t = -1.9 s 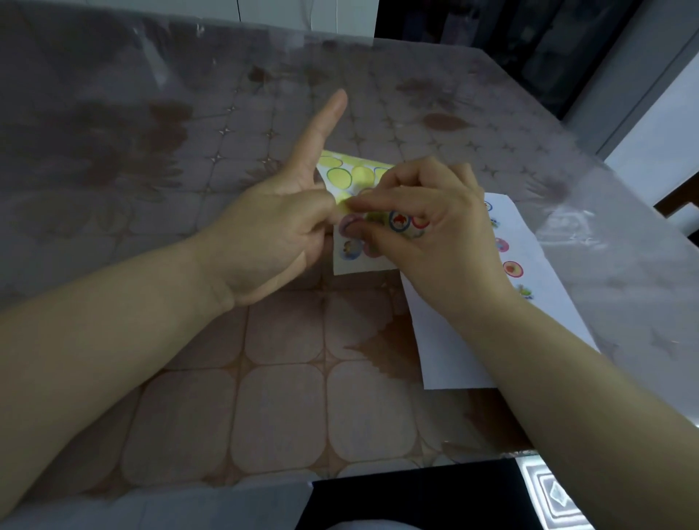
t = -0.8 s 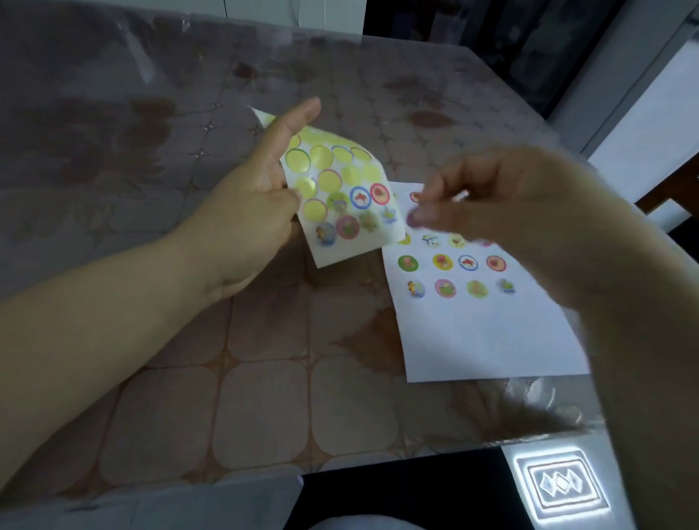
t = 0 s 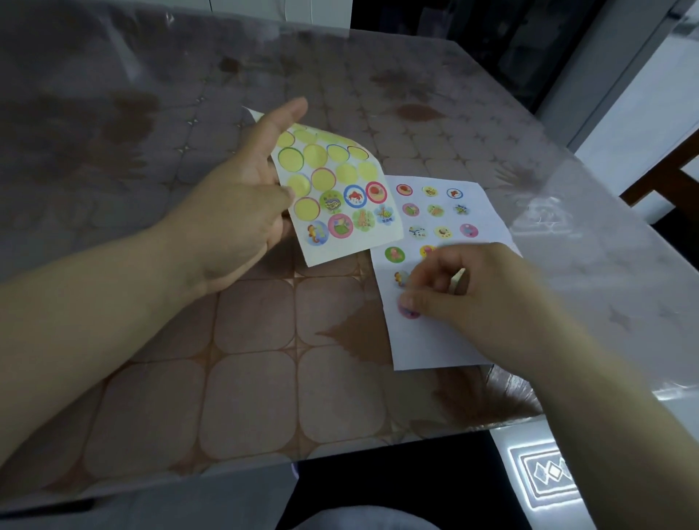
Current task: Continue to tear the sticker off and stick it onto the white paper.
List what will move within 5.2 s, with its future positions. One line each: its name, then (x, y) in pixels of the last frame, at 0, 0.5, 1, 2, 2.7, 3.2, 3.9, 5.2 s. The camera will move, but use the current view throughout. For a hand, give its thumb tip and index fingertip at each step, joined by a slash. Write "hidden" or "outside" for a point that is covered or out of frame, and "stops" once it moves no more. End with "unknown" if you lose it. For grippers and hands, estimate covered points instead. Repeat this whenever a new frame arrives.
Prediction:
yellow sticker backing sheet: (330, 184) (342, 182) (337, 180) (338, 183) (352, 200) (353, 199) (346, 177) (330, 191)
green round patterned sticker: (331, 201) (343, 203) (339, 210) (333, 211) (455, 303) (440, 308) stops
blue-rimmed sticker with red figure: (355, 197) (370, 191) (363, 203) hidden (377, 211) (377, 211) (367, 199) (357, 209)
red-rimmed round sticker: (376, 192) (396, 188) (388, 206) (391, 211) (397, 207) (398, 209) (394, 195) hidden
light blue sticker with yellow figure: (317, 233) (331, 242) (319, 245) (315, 244) (330, 245) (330, 245) (317, 235) (306, 237)
pink round sticker with green figure: (340, 226) (357, 232) (345, 240) (341, 240) (356, 240) (356, 240) (344, 233) (329, 234)
green flower-shaped sticker: (364, 220) (366, 228) (368, 238) hidden (381, 234) (381, 236) (370, 228) (356, 231)
blue flower-shaped bee sticker: (384, 215) hidden hidden hidden (404, 231) (404, 232) (395, 227) hidden
left hand: (289, 196)/(311, 103) (345, 222)/(324, 91) (344, 213)/(349, 102) (332, 183)/(320, 100) (340, 221)/(349, 114) (338, 222)/(349, 115) (333, 207)/(347, 100) (352, 195)/(349, 96)
right hand: (393, 295)/(413, 287) (346, 197)/(351, 176) (342, 196)/(340, 173) (332, 200)/(330, 199) (439, 297)/(443, 302) (424, 302)/(438, 301) (366, 190)/(393, 177) (359, 197)/(364, 182)

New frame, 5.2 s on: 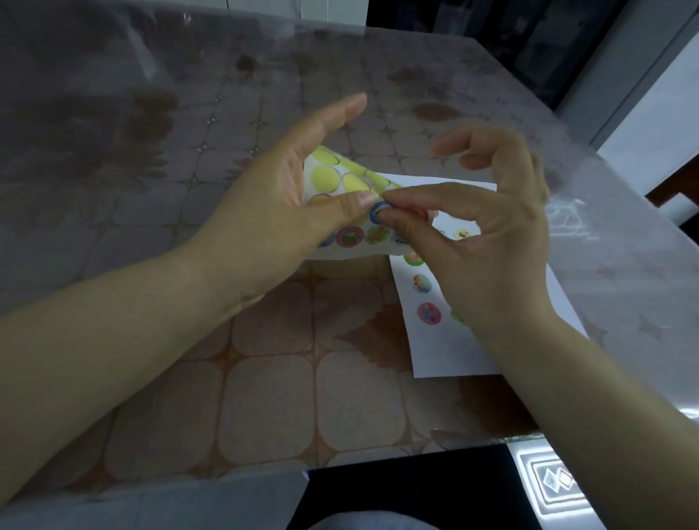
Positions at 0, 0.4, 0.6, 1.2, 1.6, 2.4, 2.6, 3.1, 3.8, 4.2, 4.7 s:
yellow sticker backing sheet: (352, 192) (367, 187) (366, 187) (362, 188) (352, 200) (353, 192) (356, 193) (353, 189) (344, 195) (343, 200) (344, 201)
blue-rimmed sticker with red figure: (381, 212) (382, 209) (382, 210) (380, 214) (492, 268) (497, 314) stops
red-rimmed round sticker: hidden hidden hidden hidden (399, 216) (400, 212) (401, 215) (394, 215) (383, 211) (383, 216) (393, 207)
light blue sticker with yellow figure: (327, 239) (325, 238) (325, 240) (326, 243) (317, 244) (316, 242) (317, 244) (311, 241) (304, 243) stops
pink round sticker with green figure: (349, 236) (353, 238) (353, 239) (354, 243) (344, 243) (343, 241) (344, 242) (337, 240) (331, 242) stops
green flower-shaped sticker: (377, 234) (382, 235) (383, 236) (384, 243) (372, 243) (372, 241) (373, 243) (364, 242) stops
blue flower-shaped bee sticker: hidden hidden hidden hidden (400, 242) (399, 240) (400, 244) (391, 244) (386, 238) stops
left hand: (375, 197)/(373, 95) (376, 201)/(373, 111) (379, 194)/(375, 118) (385, 203)/(366, 120) (379, 208)/(362, 118) (362, 198)/(365, 109) (368, 201)/(369, 109) (355, 199)/(370, 118) (366, 192)/(362, 126) (362, 202)/(359, 138) (352, 209)/(355, 143)
right hand: (382, 199)/(387, 184) (391, 190)/(392, 169) unknown

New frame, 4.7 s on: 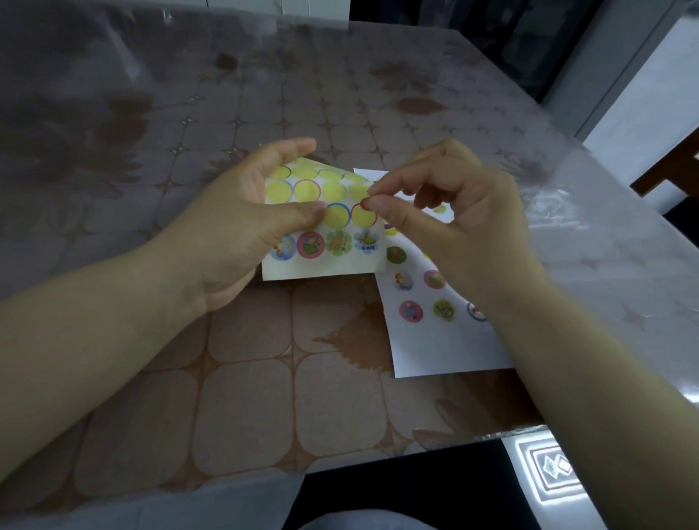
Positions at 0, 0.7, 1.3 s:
yellow sticker backing sheet: (321, 200) (327, 192) (336, 196)
red-rimmed round sticker: (368, 204) (528, 302) (513, 305)
light blue sticker with yellow figure: (283, 247) (298, 237) (308, 245)
pink round sticker with green figure: (310, 245) (324, 232) (335, 239)
green flower-shaped sticker: (339, 243) (351, 226) (362, 235)
blue flower-shaped bee sticker: (366, 240) (377, 221) (386, 230)
left hand: (330, 208)/(330, 140) (330, 209)/(319, 117) (333, 246)/(335, 107)
right hand: (367, 199)/(370, 189) (515, 305)/(509, 295) (497, 305)/(514, 259)

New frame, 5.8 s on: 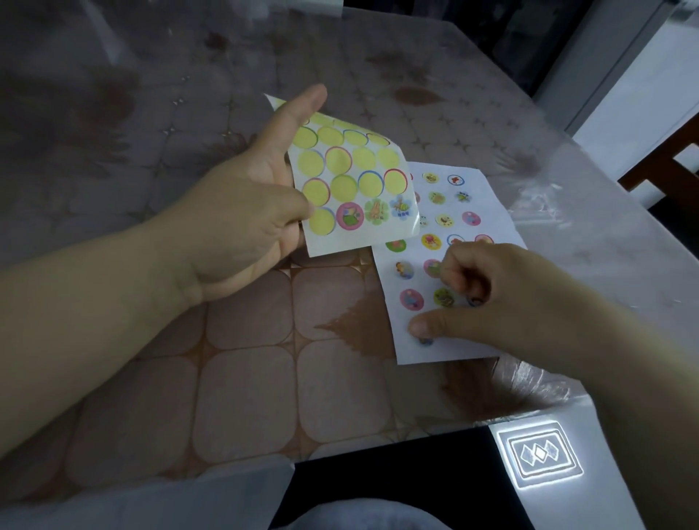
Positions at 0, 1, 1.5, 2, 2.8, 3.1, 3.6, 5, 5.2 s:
pink round sticker with green figure: (349, 215) (341, 219) (402, 220) (465, 332) (459, 331) stops
green flower-shaped sticker: (377, 211) (366, 210) (361, 209) (366, 217) (373, 219) (365, 206) (363, 216) stops
blue flower-shaped bee sticker: (401, 207) (391, 207) (386, 207) (393, 215) (400, 216) (392, 198) hidden hidden hidden
left hand: (331, 205)/(350, 88) (330, 211)/(356, 110) (338, 193)/(336, 84) (335, 228)/(341, 103) (341, 207)/(352, 104) (331, 208)/(353, 101) (360, 198)/(357, 90) (354, 191)/(354, 110) (355, 197)/(351, 111)
right hand: (401, 337)/(468, 295) (339, 203)/(336, 196) (390, 218)/(394, 218) (449, 330)/(456, 328) (422, 277)/(460, 262) (368, 203)/(393, 171) (361, 210)/(370, 181) (361, 192)/(360, 200) (356, 209)/(358, 207)

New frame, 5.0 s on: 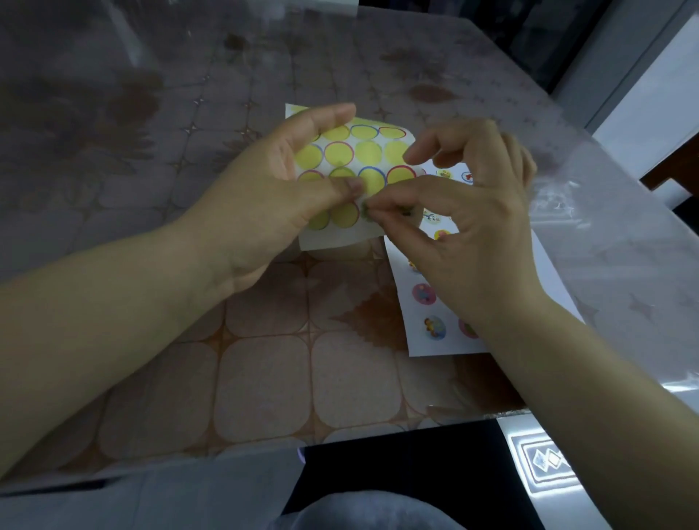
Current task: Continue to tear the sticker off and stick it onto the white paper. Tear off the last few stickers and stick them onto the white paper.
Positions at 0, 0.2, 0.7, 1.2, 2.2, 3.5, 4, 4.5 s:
yellow sticker backing sheet: (353, 165) (352, 167) (356, 164) (353, 164) (361, 168) (348, 187) (312, 197) (302, 213)
green flower-shaped sticker: (371, 210) (372, 213) (524, 318) (505, 326) stops
blue flower-shaped bee sticker: hidden hidden (407, 211) (404, 210) (405, 214) (510, 242) (553, 324) (543, 322)
left hand: (368, 186)/(369, 107) (369, 193)/(366, 108) (373, 195)/(377, 102) (367, 196)/(377, 106) (368, 200)/(372, 107) (377, 230)/(360, 122) (340, 246)/(333, 130) (364, 236)/(353, 191)
right hand: (374, 187)/(374, 195) (369, 204)/(371, 202) (512, 317)/(505, 309) (487, 324)/(501, 297) (398, 206)/(405, 184) (510, 239)/(506, 236) (546, 310)/(533, 307) (521, 321)/(545, 286)

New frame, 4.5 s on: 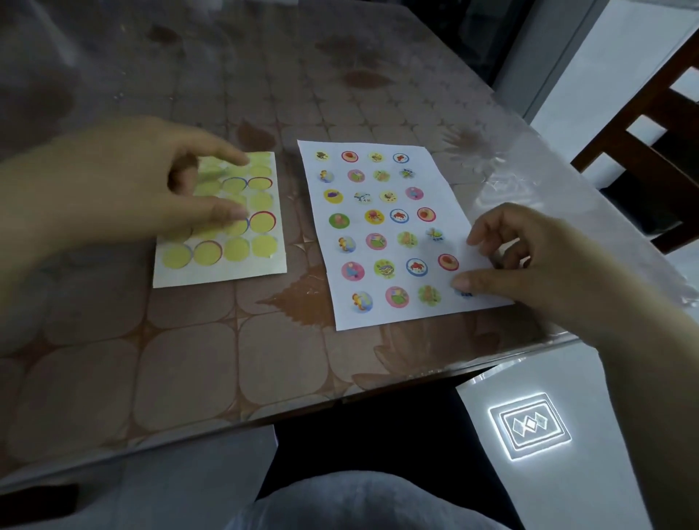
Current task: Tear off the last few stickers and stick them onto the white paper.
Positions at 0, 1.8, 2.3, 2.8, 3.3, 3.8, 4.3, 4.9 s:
right hand: (443, 288)/(465, 254) (421, 140)/(369, 131) (369, 150)/(385, 95) (398, 140)/(422, 99) (390, 145)/(411, 89) (315, 170)/(341, 93) (339, 170)/(353, 108) (373, 170)/(379, 113)

